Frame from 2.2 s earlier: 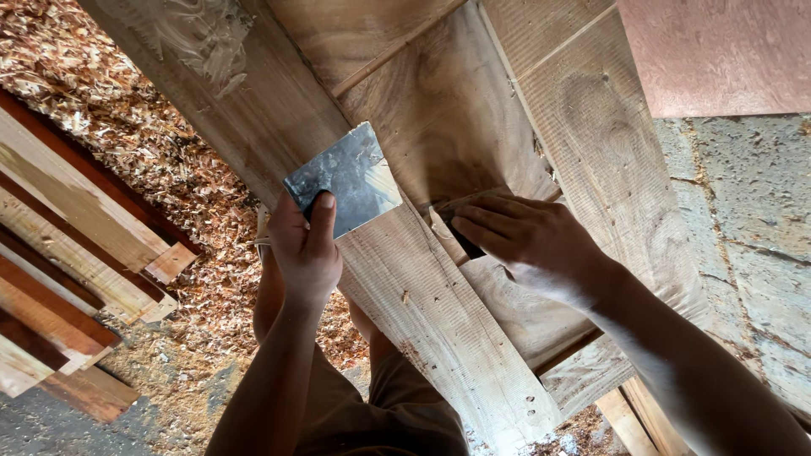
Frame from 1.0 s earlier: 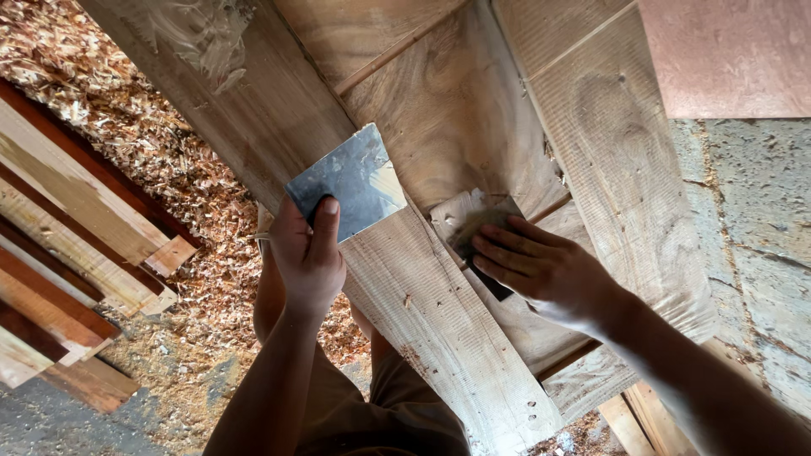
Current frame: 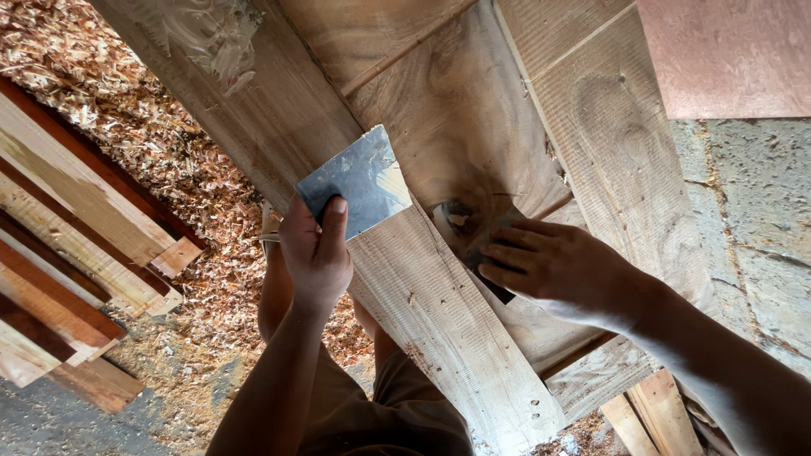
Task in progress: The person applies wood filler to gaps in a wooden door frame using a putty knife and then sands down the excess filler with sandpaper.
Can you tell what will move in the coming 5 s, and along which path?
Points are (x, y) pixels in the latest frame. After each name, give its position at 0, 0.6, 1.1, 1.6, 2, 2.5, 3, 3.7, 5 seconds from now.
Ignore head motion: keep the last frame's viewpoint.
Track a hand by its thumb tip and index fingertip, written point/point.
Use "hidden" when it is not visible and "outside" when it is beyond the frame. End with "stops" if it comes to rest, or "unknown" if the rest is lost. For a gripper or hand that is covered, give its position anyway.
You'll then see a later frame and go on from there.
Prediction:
square metal scraper blade: (356, 182) (355, 177) (356, 179) (359, 176) (362, 178) (369, 181) (384, 189) (383, 200) (392, 215)
square metal scraper blade: (489, 246) (486, 215) (485, 231) (469, 196) (506, 253) (575, 278) (563, 270) (528, 299) (558, 287)
left hand: (337, 201)/(343, 201) (336, 196)/(342, 198) (337, 196)/(342, 199) (339, 195)/(345, 196) (341, 196)/(346, 197) (349, 198)/(346, 186) (368, 209)/(356, 189) (367, 219)/(354, 195) (381, 231)/(374, 217)
right hand: (516, 277)/(481, 258) (499, 234)/(475, 222) (514, 259)/(480, 245) (482, 221)/(449, 202) (518, 279)/(492, 259) (589, 294)/(579, 272) (558, 297)/(548, 281) (532, 308)/(525, 295) (562, 301)/(556, 285)

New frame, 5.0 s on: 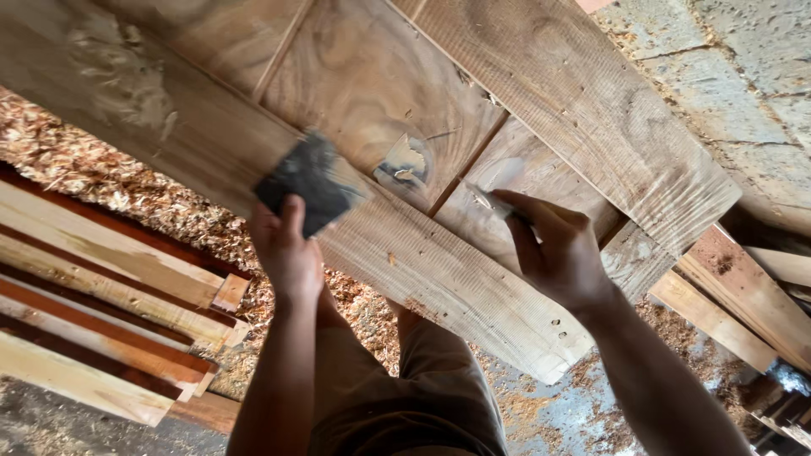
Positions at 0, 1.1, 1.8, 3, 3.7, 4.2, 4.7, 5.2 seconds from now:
square metal scraper blade: (309, 185) (175, 126) (202, 147) (347, 243) (460, 265) (416, 264) (413, 273) (413, 277)
square metal scraper blade: (497, 205) (535, 235) (349, 230) (479, 398) (497, 378) (498, 333) (508, 331) (506, 350)
left hand: (297, 201)/(296, 193) (142, 140)/(150, 110) (166, 143)/(187, 120) (330, 238)/(349, 217) (447, 266)/(450, 258) (400, 272)/(401, 263) (397, 278)/(401, 266) (399, 282)/(401, 269)
right hand: (507, 219)/(493, 203) (537, 267)/(535, 253) (365, 257)/(351, 221) (478, 412)/(482, 400) (503, 378)/(485, 366) (500, 347)/(494, 326) (515, 344)/(505, 326) (511, 364)/(504, 342)

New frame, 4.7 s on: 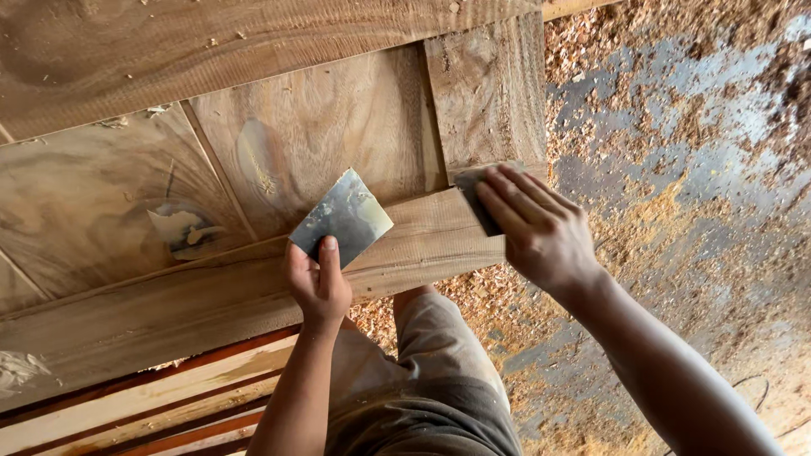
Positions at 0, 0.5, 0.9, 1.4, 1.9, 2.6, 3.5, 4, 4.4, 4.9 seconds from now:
square metal scraper blade: (342, 220) (346, 224) (343, 230) (349, 229) (349, 218) (113, 399) (42, 415) (250, 254) (265, 230) (273, 230)
square metal scraper blade: (488, 198) (510, 215) (529, 224) (488, 236) (498, 251) (19, 363) outside (398, 274) (418, 251) (417, 212)
left hand: (327, 240)/(325, 225) (331, 243)/(327, 228) (330, 247)/(325, 228) (334, 244)/(331, 225) (333, 238)/(329, 223) (99, 425)/(107, 399) (18, 441)/(35, 415) (226, 273)/(232, 260) (244, 252)/(244, 233) (252, 248)/(252, 230)
right hand: (509, 204)/(478, 195) (529, 224)/(499, 210) (547, 227)/(516, 215) (500, 242)/(483, 221) (511, 263)/(482, 245) (42, 353)/outside outside (424, 282)/(380, 264) (426, 262)/(405, 247) (444, 222)/(415, 207)

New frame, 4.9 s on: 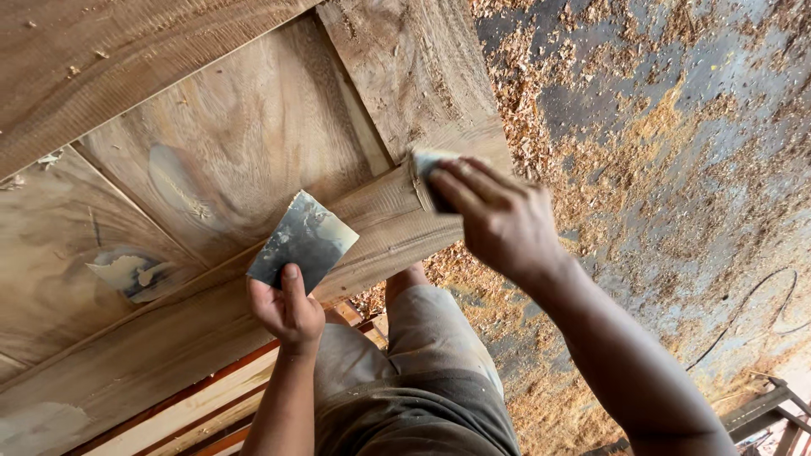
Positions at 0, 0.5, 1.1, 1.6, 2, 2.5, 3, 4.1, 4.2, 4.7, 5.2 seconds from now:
square metal scraper blade: (303, 243) (311, 238) (311, 234) (409, 246) (343, 232) (348, 223) (321, 222) (306, 222) (302, 228) (260, 289) (263, 305)
square metal scraper blade: (441, 180) (464, 234) (493, 235) (479, 265) (489, 166) (413, 258) (422, 163) (370, 213) (360, 231) (297, 389) (372, 294)
left hand: (288, 267)/(284, 249) (298, 260)/(297, 244) (295, 255)/(293, 240) (392, 252)/(398, 234) (320, 242)/(326, 221) (330, 228)/(337, 211) (307, 231)/(305, 208) (293, 237)/(291, 225) (288, 242)/(285, 224) (242, 303)/(236, 285) (245, 324)/(237, 300)
right hand: (474, 181)/(437, 175) (491, 240)/(460, 234) (509, 234)/(479, 229) (486, 286)/(487, 258) (493, 186)/(481, 168) (426, 266)/(400, 257) (443, 159)/(405, 169) (402, 220)/(370, 205) (379, 242)/(354, 218) (323, 395)/(281, 388) (389, 301)/(360, 282)

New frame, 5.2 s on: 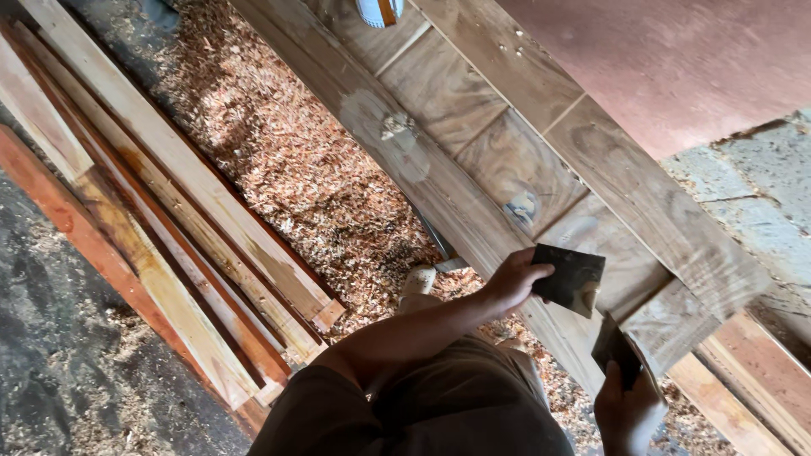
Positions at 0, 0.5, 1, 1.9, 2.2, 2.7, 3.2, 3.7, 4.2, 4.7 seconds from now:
square metal scraper blade: (566, 279) (535, 307) (483, 308) (475, 300) (461, 293) (439, 289) (431, 288) (434, 288) (438, 290) (442, 291)
square metal scraper blade: (616, 351) (654, 373) (615, 357) (624, 355) (626, 348) (624, 350) (632, 358) (628, 360) (631, 366) (636, 357)
left hand: (551, 268)/(561, 262) (517, 306)/(524, 297) (472, 308)/(476, 299) (465, 302)/(465, 291) (451, 297)/(453, 286) (427, 293)/(427, 280) (421, 290)/(420, 278) (424, 290)/(424, 278) (428, 292)/(428, 280) (432, 294)/(431, 283)
right hand: (614, 362)/(627, 343) (659, 386)/(668, 371) (623, 360)/(621, 353) (626, 352)/(624, 345) (629, 347)/(627, 341) (629, 350)/(627, 345) (637, 354)/(637, 348) (635, 357)/(634, 351) (637, 361)/(636, 356) (641, 357)/(642, 350)

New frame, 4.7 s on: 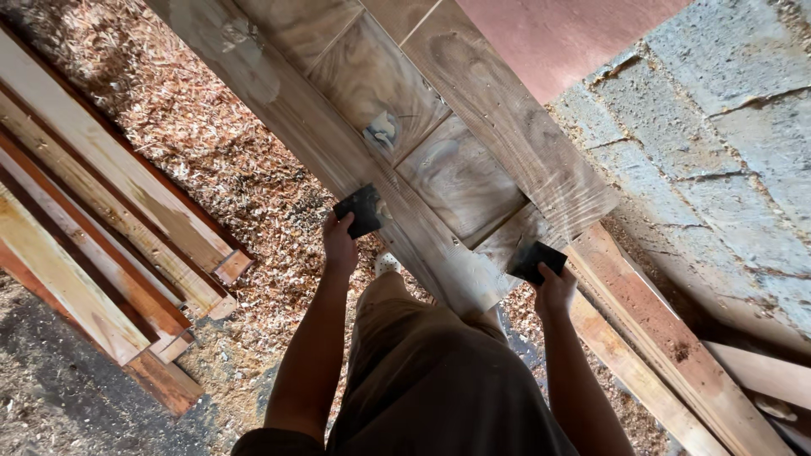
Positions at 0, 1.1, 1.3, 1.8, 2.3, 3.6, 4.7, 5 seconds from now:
square metal scraper blade: (360, 212) (360, 212) (361, 213) (362, 213) (358, 213) (357, 209) (412, 264) (386, 246)
square metal scraper blade: (536, 262) (530, 262) (529, 261) (532, 261) (532, 255) (529, 260) (513, 285) (458, 263)
left hand: (349, 215)/(348, 204) (351, 215)/(351, 205) (351, 216)/(352, 205) (353, 215)/(353, 204) (350, 216)/(349, 204) (347, 211)/(348, 201) (401, 267)/(401, 254) (379, 253)/(378, 240)
right hand: (540, 261)/(541, 256) (533, 259)/(530, 257) (533, 260)/(531, 258) (536, 260)/(533, 259) (536, 253)/(534, 250) (534, 259)/(532, 256) (516, 284)/(506, 268) (467, 273)/(458, 261)

